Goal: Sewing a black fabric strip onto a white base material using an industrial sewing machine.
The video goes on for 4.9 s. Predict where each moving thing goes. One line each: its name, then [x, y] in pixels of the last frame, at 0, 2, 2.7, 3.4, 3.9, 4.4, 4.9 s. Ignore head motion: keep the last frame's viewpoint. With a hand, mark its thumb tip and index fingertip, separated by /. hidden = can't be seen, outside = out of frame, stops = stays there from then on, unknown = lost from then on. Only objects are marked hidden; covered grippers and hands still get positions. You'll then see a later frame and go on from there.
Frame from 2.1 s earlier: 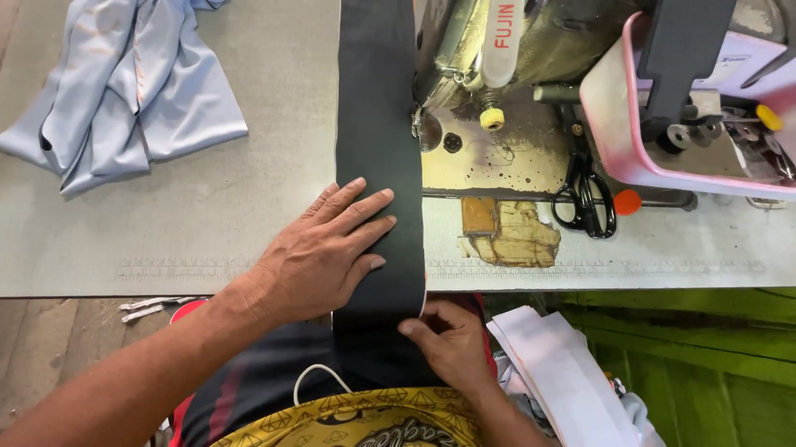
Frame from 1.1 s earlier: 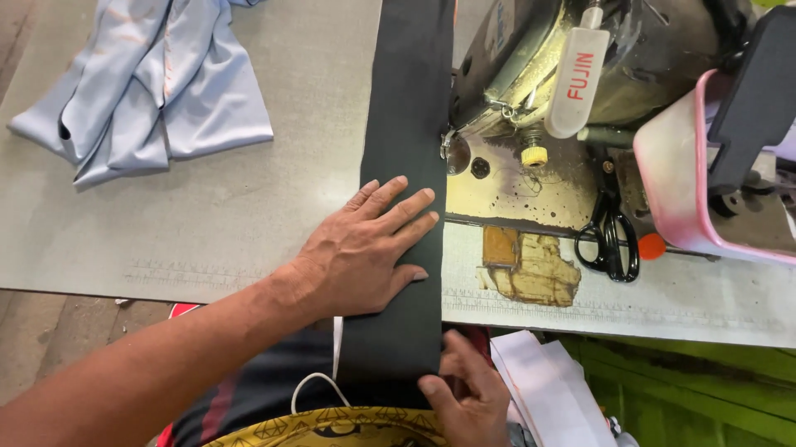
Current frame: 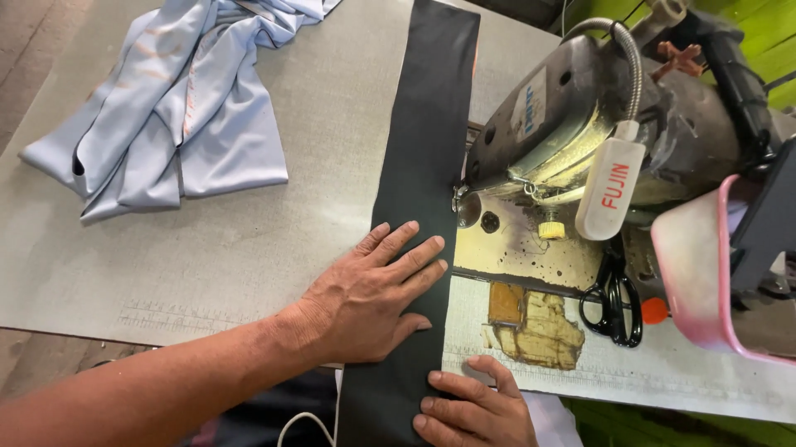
black fabric strip with white backing: [414, 205] [427, 150] [410, 216] [413, 196] [417, 205] [415, 203] [419, 174]
left hand: [426, 324]/[444, 265] [483, 45]/[493, 9] [433, 253]/[442, 195] [433, 271]/[451, 216] [436, 343]/[451, 272] [426, 322]/[446, 268] [424, 316]/[446, 263]
right hand: [426, 433]/[415, 418] [446, 351]/[422, 342] [422, 414]/[423, 389] [429, 396]/[414, 382] [442, 410]/[432, 386] [437, 414]/[420, 404] [428, 406]/[419, 390]

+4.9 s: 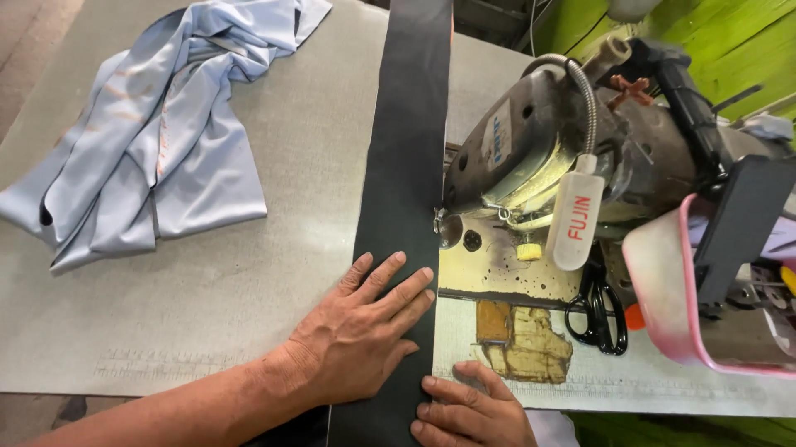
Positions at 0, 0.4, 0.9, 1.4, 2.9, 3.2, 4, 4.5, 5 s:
black fabric strip with white backing: [400, 211] [405, 209] [406, 197] [408, 186] [394, 305] [393, 316] [413, 348] [423, 356] [397, 331]
left hand: [413, 350]/[432, 297] [414, 320]/[436, 272] [419, 280]/[433, 239] [423, 250]/[437, 212] [382, 417]/[409, 374] [371, 424]/[403, 390] outside outside outside
right hand: [422, 441]/[412, 427] [426, 403]/[420, 400] [436, 354]/[426, 352] [440, 320]/[432, 320] outside outside outside outside [459, 439]/[448, 428]

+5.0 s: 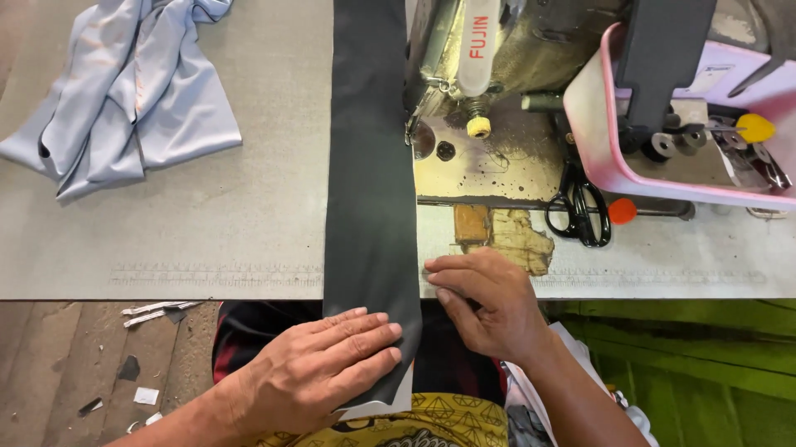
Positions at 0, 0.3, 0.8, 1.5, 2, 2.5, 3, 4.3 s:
black fabric strip with white backing: [371, 192] [373, 177] [377, 139] [382, 114] [385, 96] [380, 105] [380, 110] [387, 105]
left hand: [367, 375]/[397, 353] [391, 410]/[398, 359] [409, 266]/[412, 211] [408, 241]/[417, 187] [407, 197]/[418, 146] [417, 275]/[427, 228] [404, 254]/[397, 264] [421, 276]/[429, 226]
right hand: [439, 287]/[429, 280] [427, 294]/[412, 273] [424, 295]/[417, 270] [420, 273]/[421, 245] [425, 231]/[426, 194] [440, 234]/[438, 208] [435, 298]/[433, 278] [446, 312]/[439, 276]

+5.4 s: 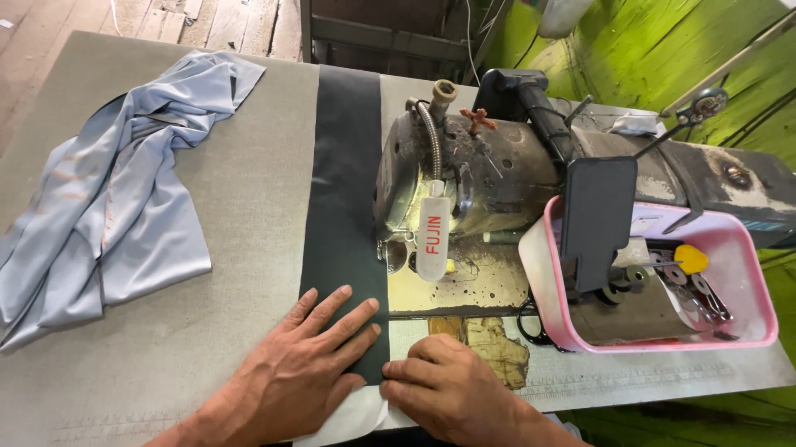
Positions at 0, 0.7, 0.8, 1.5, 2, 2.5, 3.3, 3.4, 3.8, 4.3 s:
black fabric strip with white backing: [345, 211] [334, 197] [332, 196] [329, 191] [325, 171] [326, 151] [313, 173] stops
light blue satin fabric: [118, 199] [118, 199] [118, 199] [118, 199] [118, 199] [118, 199] [118, 199] [121, 197] [164, 264] outside
left hand: [362, 379]/[378, 329] [356, 363]/[376, 316] [355, 362]/[376, 315] [353, 357]/[375, 314] [349, 318]/[373, 282] [350, 278]/[377, 246] [192, 158]/[141, 96] [163, 156]/[86, 108] [169, 302]/[182, 266] outside
right hand: [389, 395]/[386, 388] [384, 354]/[379, 350] [384, 353]/[378, 347] [382, 355]/[379, 326] [379, 329]/[379, 292] [393, 314]/[388, 277] [467, 390]/[460, 373] [463, 393]/[458, 373] outside/[455, 402] outside

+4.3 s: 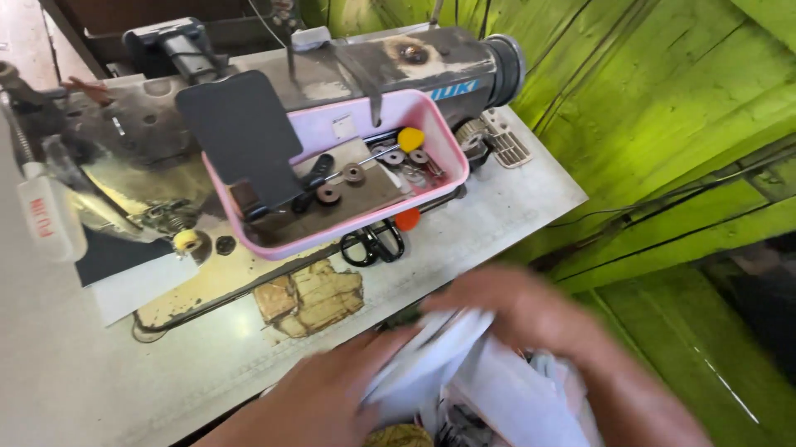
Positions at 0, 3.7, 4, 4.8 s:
black fabric strip with white backing: [124, 263] outside outside outside
light blue satin fabric: [429, 366] [423, 231] stops
left hand: [395, 405]/[420, 325] outside outside [121, 312]/[132, 307]
right hand: [489, 324]/[431, 300] [159, 358]/[136, 316] [165, 335]/[156, 307] [175, 326]/[162, 307]

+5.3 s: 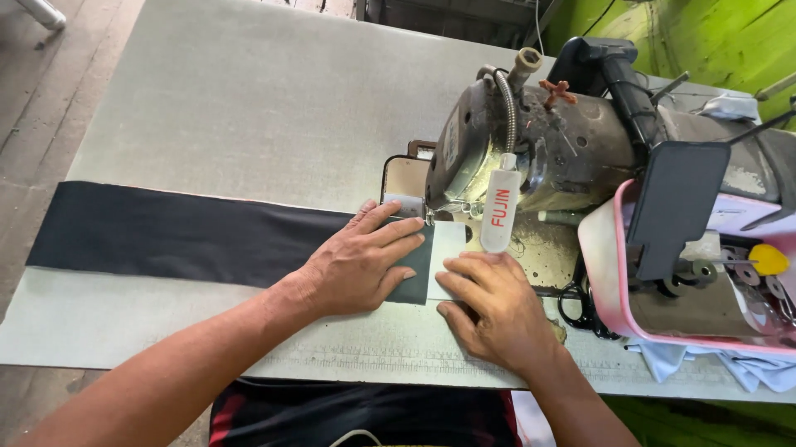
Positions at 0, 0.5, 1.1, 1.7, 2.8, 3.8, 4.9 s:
black fabric strip with white backing: [236, 238] [236, 242] [234, 245] [241, 243] [253, 248] [247, 244] [246, 224]
left hand: [410, 275]/[421, 241] [414, 272]/[422, 238] [418, 301]/[417, 263] [427, 282]/[417, 285] [408, 290]/[428, 258] [410, 297]/[427, 268] [406, 303]/[425, 271]

